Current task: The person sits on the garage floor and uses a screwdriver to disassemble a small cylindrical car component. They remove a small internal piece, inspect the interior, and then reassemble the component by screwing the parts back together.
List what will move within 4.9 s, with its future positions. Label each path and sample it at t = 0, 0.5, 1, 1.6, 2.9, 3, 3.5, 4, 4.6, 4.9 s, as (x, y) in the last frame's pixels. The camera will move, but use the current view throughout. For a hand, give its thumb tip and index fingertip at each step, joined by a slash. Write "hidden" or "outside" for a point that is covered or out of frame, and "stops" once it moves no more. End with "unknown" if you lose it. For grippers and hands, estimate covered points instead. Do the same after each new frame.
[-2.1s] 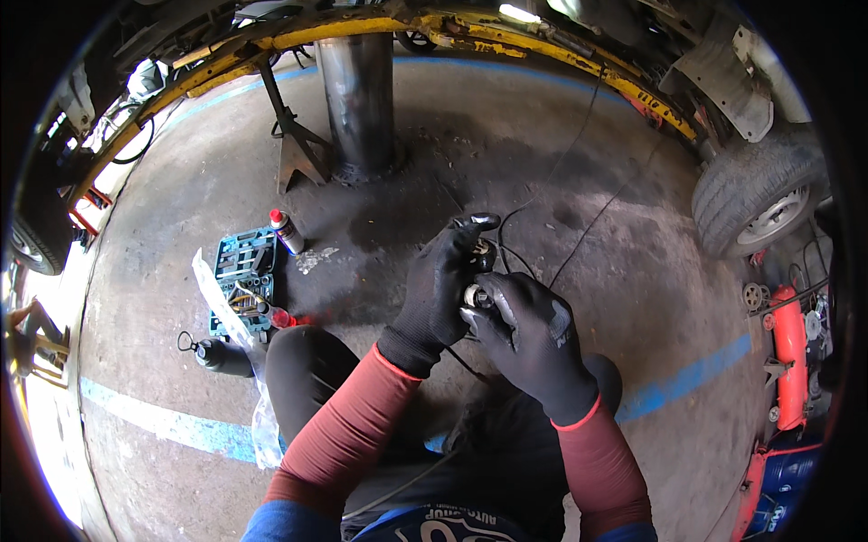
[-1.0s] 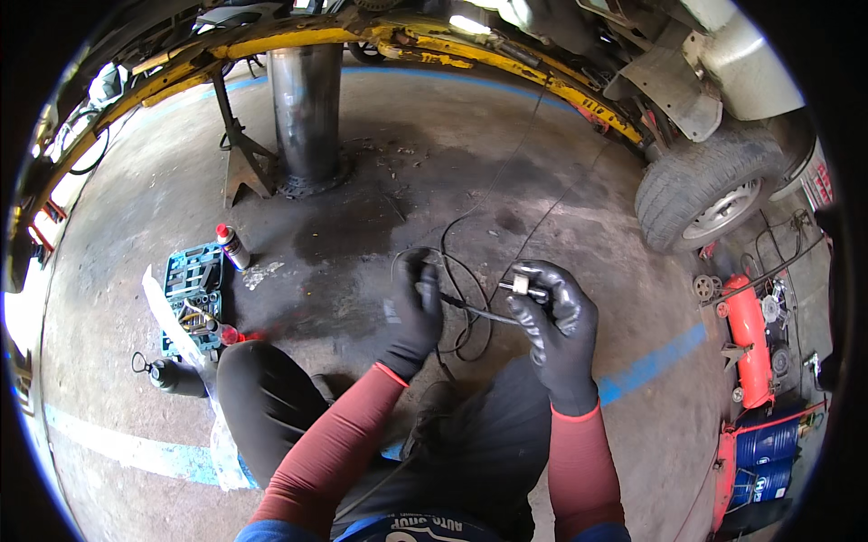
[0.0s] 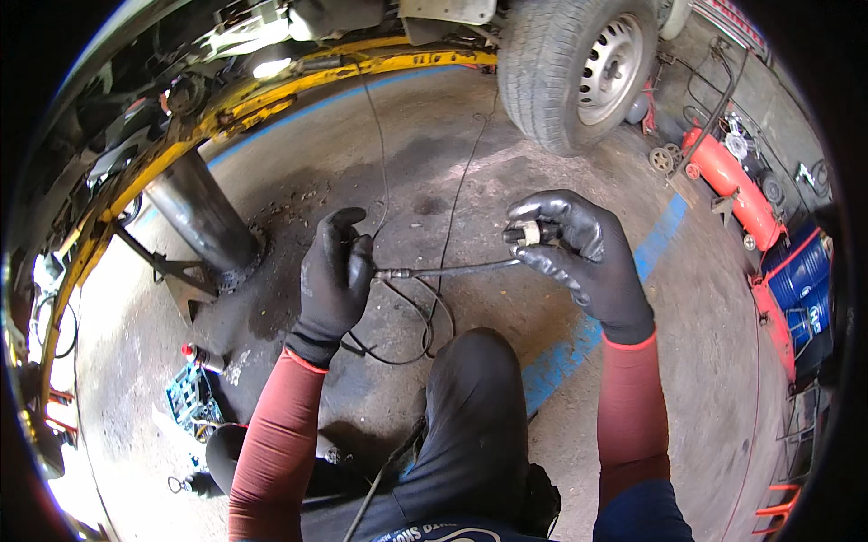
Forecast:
small cylindrical connector with pale collar: (530, 233) (572, 258) (570, 281) (583, 283) (401, 316) (407, 315) (388, 342) (350, 382) (350, 383) (328, 381)
long bent metal line with grey rubber hose: (366, 504) (366, 504) (366, 504) (366, 504) (396, 519) (400, 506) (363, 488) (368, 509) (367, 517) (371, 509)
thin dark bent line with black hose: (461, 270) (479, 288) (474, 296) (524, 289) (501, 248) stops
left hand: (367, 244)/(360, 217) (394, 242)/(389, 211) (375, 251)/(370, 210) (453, 203)/(454, 171) (413, 418)/(420, 421) (425, 423)/(434, 428) (363, 393)/(367, 378) (311, 400)/(323, 388) (300, 403)/(314, 389) (309, 396)/(320, 381)
right hand: (525, 253)/(515, 216) (588, 262)/(553, 252) (581, 296)/(556, 263) (580, 298)/(579, 273) (405, 324)/(399, 304) (410, 324)/(404, 302) (391, 359)/(380, 332) (354, 400)/(348, 371) (346, 403)/(350, 371) (336, 408)/(323, 370)

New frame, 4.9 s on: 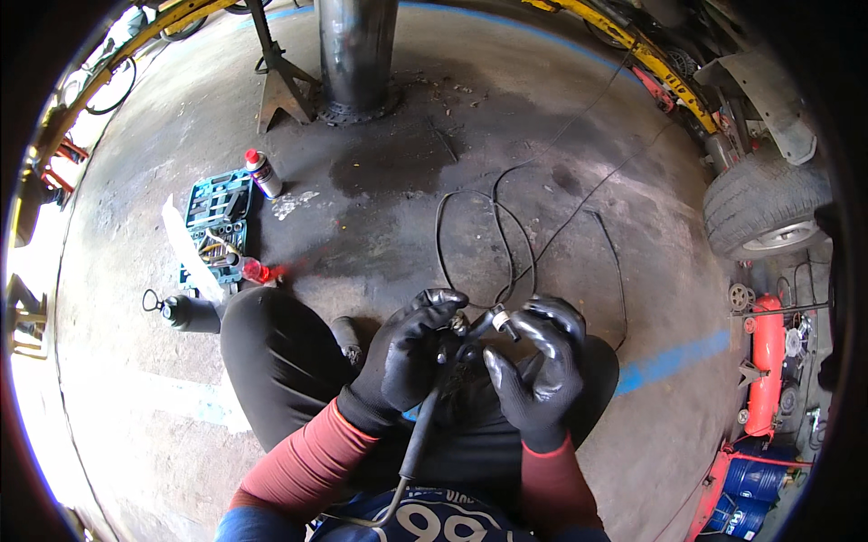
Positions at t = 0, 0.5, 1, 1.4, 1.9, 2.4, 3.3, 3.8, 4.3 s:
small cylindrical connector with pale collar: (502, 321) (500, 321) (505, 322) (499, 317) (491, 310) (484, 304) (487, 318) stops
long bent metal line with grey rubber hose: (411, 458) (409, 463) (407, 469) (407, 467) (405, 466) (406, 465) (398, 475) stops
small white retainer clip: (458, 324) (462, 320) (464, 323) (467, 319) (475, 316) (522, 337) (492, 329) (498, 338) (504, 352)
left hand: (441, 313)/(461, 302) (447, 318)/(463, 281) (439, 314)/(464, 282) (443, 316)/(456, 279) (421, 304)/(446, 279) (394, 292)/(434, 270) (469, 315)/(474, 309) (474, 325)/(480, 314) (471, 320)/(471, 312)
right hand: (481, 352)/(515, 310) (472, 346)/(479, 292) (477, 356)/(494, 290) (463, 341)/(479, 299) (473, 328)/(487, 300) (509, 346)/(529, 321) (485, 340)/(506, 313) (486, 350)/(505, 326) (492, 363)/(515, 352)

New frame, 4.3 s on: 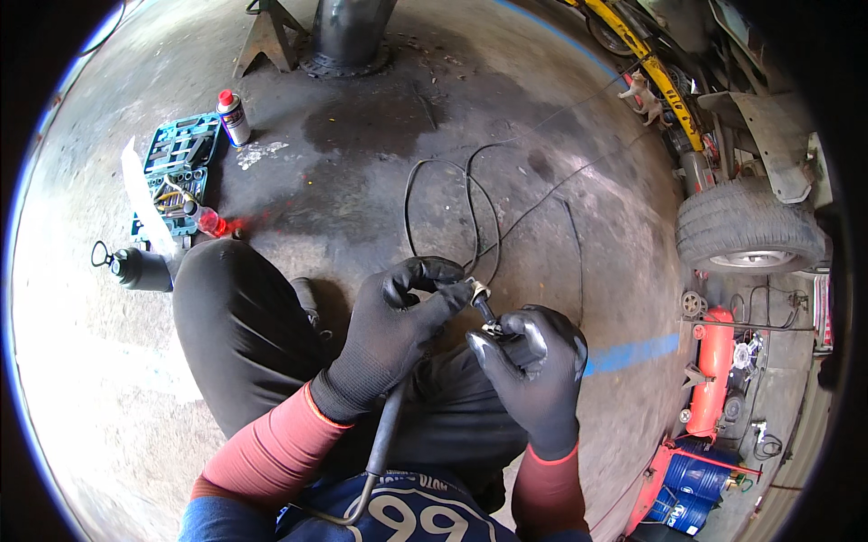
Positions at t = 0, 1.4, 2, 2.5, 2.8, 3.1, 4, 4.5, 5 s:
small cylindrical connector with pale collar: (479, 295) (480, 312) (482, 317) (479, 317) (480, 311) (479, 310) (468, 305) (478, 316) (480, 307)
small white retainer clip: (492, 328) (484, 321) (486, 325) (483, 325) (485, 320) (482, 318) (475, 313) (483, 324) (487, 318)
left hand: (463, 292)/(458, 283) (461, 300)/(466, 299) (465, 304)/(469, 302) (465, 302)/(467, 306) (463, 301)/(462, 308) (460, 301)/(462, 304) (450, 294)/(459, 303) (463, 299)/(470, 295) (445, 309)/(465, 288)
right hand: (479, 339)/(504, 329) (487, 342)/(511, 310) (486, 337)/(498, 322) (480, 337)/(493, 323) (486, 330)/(492, 318) (477, 328)/(486, 315) (463, 318)/(476, 296) (462, 330)/(490, 307) (465, 317)/(488, 311)

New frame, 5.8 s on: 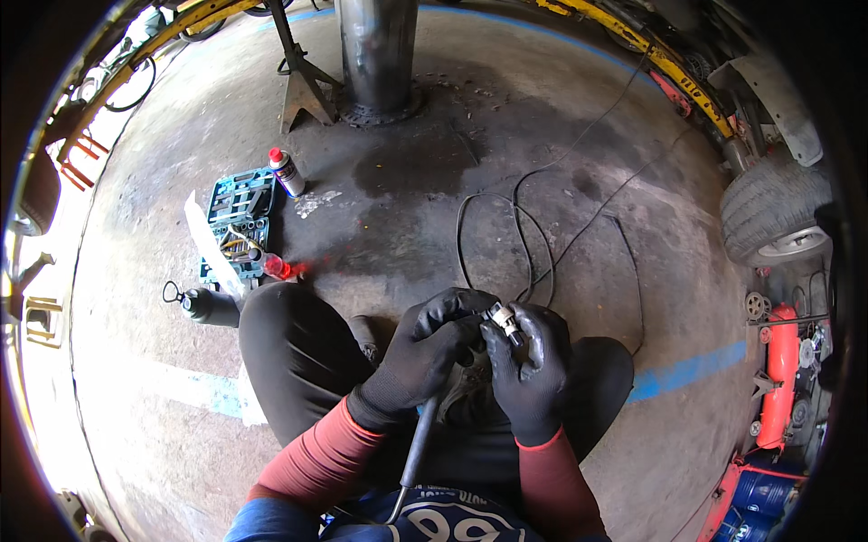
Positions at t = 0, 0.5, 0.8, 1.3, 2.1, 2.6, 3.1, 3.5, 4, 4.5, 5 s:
small cylindrical connector with pale collar: (502, 317) (492, 321) (498, 331) (382, 260) hidden (111, 262) (82, 232) (112, 239) (146, 193) (170, 180) (117, 102)
long bent metal line with grey rubber hose: (412, 467) (406, 474) (416, 477) (353, 512) outside (297, 395) (274, 376) (269, 362) (292, 319) (338, 349) (306, 279)
left hand: (475, 324)/(495, 307) (469, 328)/(484, 310) (470, 326)/(479, 303) (323, 272)/(347, 198) unknown
right hand: (493, 330)/(514, 306) (498, 338)/(518, 340) (524, 314)/(515, 332) (517, 306)/(502, 314) (408, 333)/(363, 335) (475, 271)/(439, 259) (552, 269)/(546, 249) (641, 315)/(640, 308) (591, 372)/(610, 373) (539, 423)/(545, 416) (605, 384)/(604, 384)

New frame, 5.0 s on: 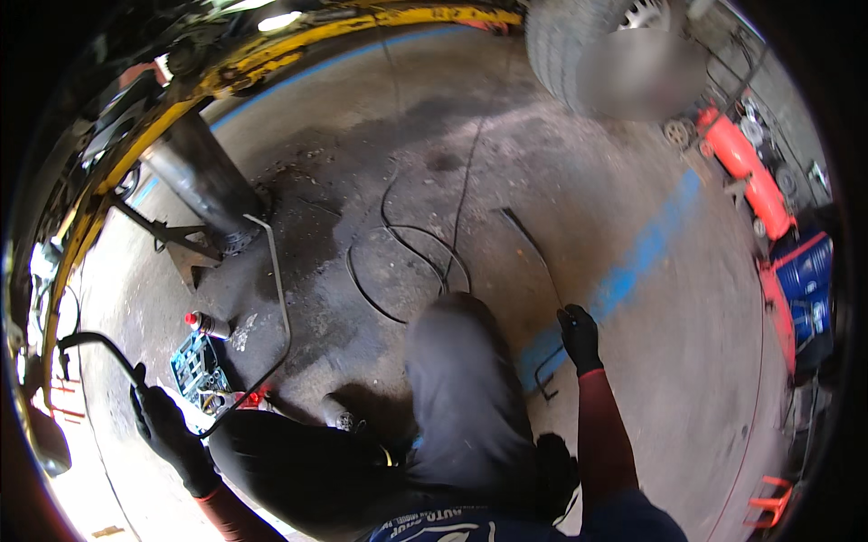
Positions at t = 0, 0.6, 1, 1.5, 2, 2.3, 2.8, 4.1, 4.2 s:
small cylindrical connector with pale collar: (64, 358) (67, 348) (71, 331) (42, 333) (61, 253) (155, 141) hidden (161, 208) (163, 214)
long bent metal line with grey rubber hose: (241, 400) (231, 387) (228, 398) (238, 388) (271, 336) (279, 297) (247, 371) (367, 283) (361, 287)
left hand: (144, 391)/(140, 369) (144, 380)/(140, 359) (148, 374)/(145, 355) (158, 368)/(148, 362) (149, 289)/(154, 266) (210, 249)/(209, 233) (105, 336)/(126, 289) (224, 252)/(248, 242) (224, 260)/(247, 250)
right hand: (562, 314)/(565, 314) (588, 362)/(582, 366) (529, 337)/(535, 328) (362, 192)/(354, 188) (388, 231)/(389, 230) (392, 234)/(394, 219) (401, 197)/(393, 198) (525, 176)/(489, 160) (525, 184)/(485, 165)

